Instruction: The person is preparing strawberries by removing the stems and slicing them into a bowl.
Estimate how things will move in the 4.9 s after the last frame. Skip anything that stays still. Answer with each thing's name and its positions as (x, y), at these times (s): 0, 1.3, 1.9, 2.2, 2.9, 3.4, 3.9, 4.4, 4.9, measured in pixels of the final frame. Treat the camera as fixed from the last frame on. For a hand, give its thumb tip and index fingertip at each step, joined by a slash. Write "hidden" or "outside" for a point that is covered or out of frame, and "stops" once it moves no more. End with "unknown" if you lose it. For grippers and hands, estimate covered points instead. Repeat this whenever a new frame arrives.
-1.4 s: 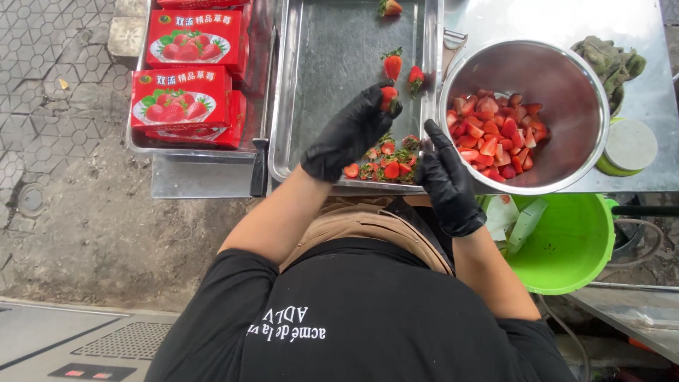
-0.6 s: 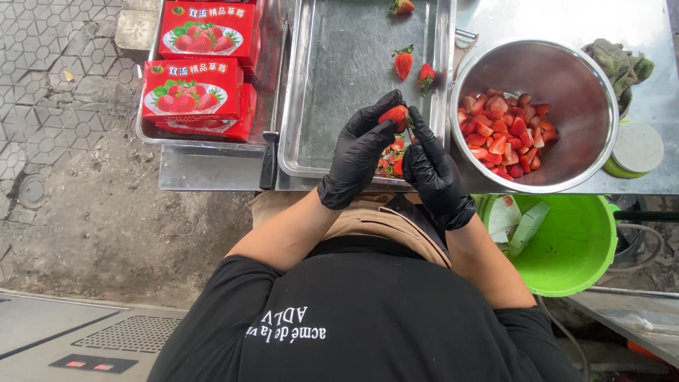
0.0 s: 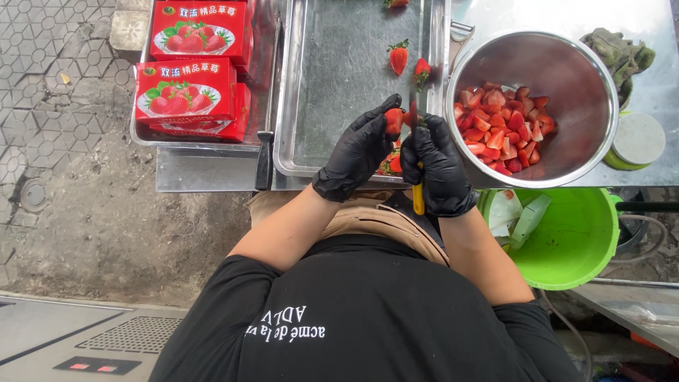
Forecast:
yellow-handled paring knife: (415, 143) (415, 138) (420, 153) (488, 134) (427, 158) (424, 148) (472, 137) (563, 155) (473, 156)
red strawberry: (394, 121) (398, 126) (396, 124) (394, 116) (412, 126) (413, 121) (460, 115) hidden hidden
dark red strawberry: (421, 70) (421, 70) (421, 70) (421, 70) (421, 70) (421, 70) (421, 70) (423, 74) (419, 90)
left hand: (378, 119)/(393, 100) (398, 140)/(400, 113) (387, 131)/(400, 114) (387, 122)/(402, 105) (408, 140)/(413, 101) (411, 134)/(412, 100) (456, 123)/(466, 93) (430, 69)/(440, 37) (416, 106)/(420, 87)
right hand: (423, 132)/(421, 119) (407, 144)/(409, 119) (421, 133)/(414, 115) (500, 112)/(498, 97) (430, 158)/(427, 123) (423, 154)/(426, 119) (471, 132)/(480, 115) (566, 145)/(580, 121) (469, 161)/(484, 124)

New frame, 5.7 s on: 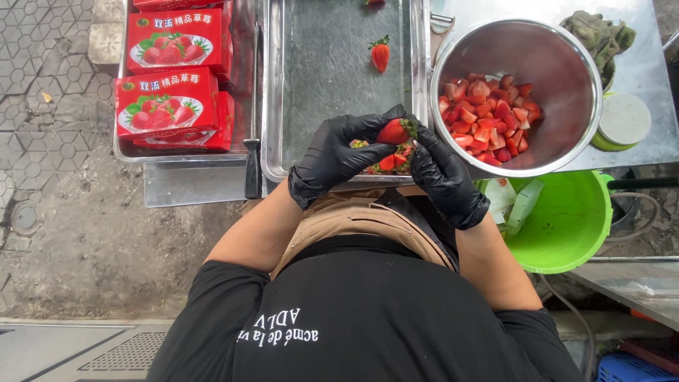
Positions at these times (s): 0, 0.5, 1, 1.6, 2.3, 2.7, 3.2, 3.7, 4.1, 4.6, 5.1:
yellow-handled paring knife: (419, 151) (429, 148) (415, 148) (404, 158) (409, 145) (414, 140) (485, 137) (406, 154) (408, 150) (444, 141) (537, 156)
dark red strawberry: (395, 132) (387, 151) (379, 128) (387, 135) (388, 127) (398, 131) (379, 110) (391, 114) (395, 117) (433, 115) hidden
left hand: (389, 152)/(393, 126) (378, 159)/(392, 138) (378, 136)/(388, 100) (376, 145)/(392, 114) (389, 140)/(398, 116) (396, 139)/(401, 120) (383, 119)/(387, 100) (379, 122)/(391, 104) (387, 122)/(400, 103) (422, 126)/(427, 116) (403, 55)/(381, 29)
right hand: (421, 159)/(415, 133) (429, 131)/(424, 124) (414, 152)/(411, 120) (406, 159)/(398, 129) (403, 154)/(405, 122) (406, 141)/(408, 118) (503, 112)/(486, 110) (405, 157)/(412, 120) (405, 149)/(409, 116) (441, 139)/(451, 107) (548, 133)/(557, 111)

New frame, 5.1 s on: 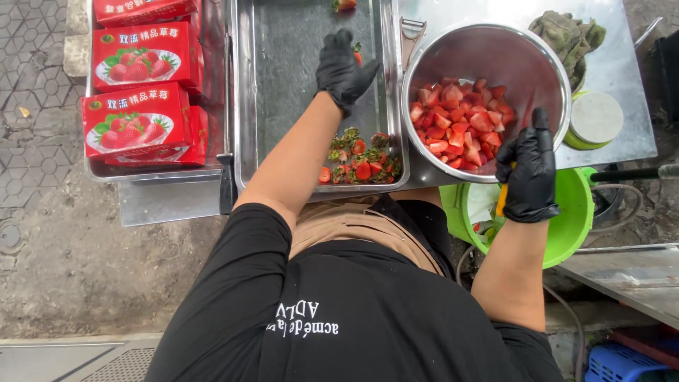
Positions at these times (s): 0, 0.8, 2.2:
yellow-handled paring knife: (516, 154) (394, 144) (378, 153)
bright red leafy strawberry: (355, 55) (366, 119) (344, 125)
left hand: (380, 57)/(356, 31) (358, 129)/(370, 113) (344, 137)/(344, 97)
right hand: (525, 131)/(534, 108) (388, 153)/(397, 109) (378, 155)/(375, 117)

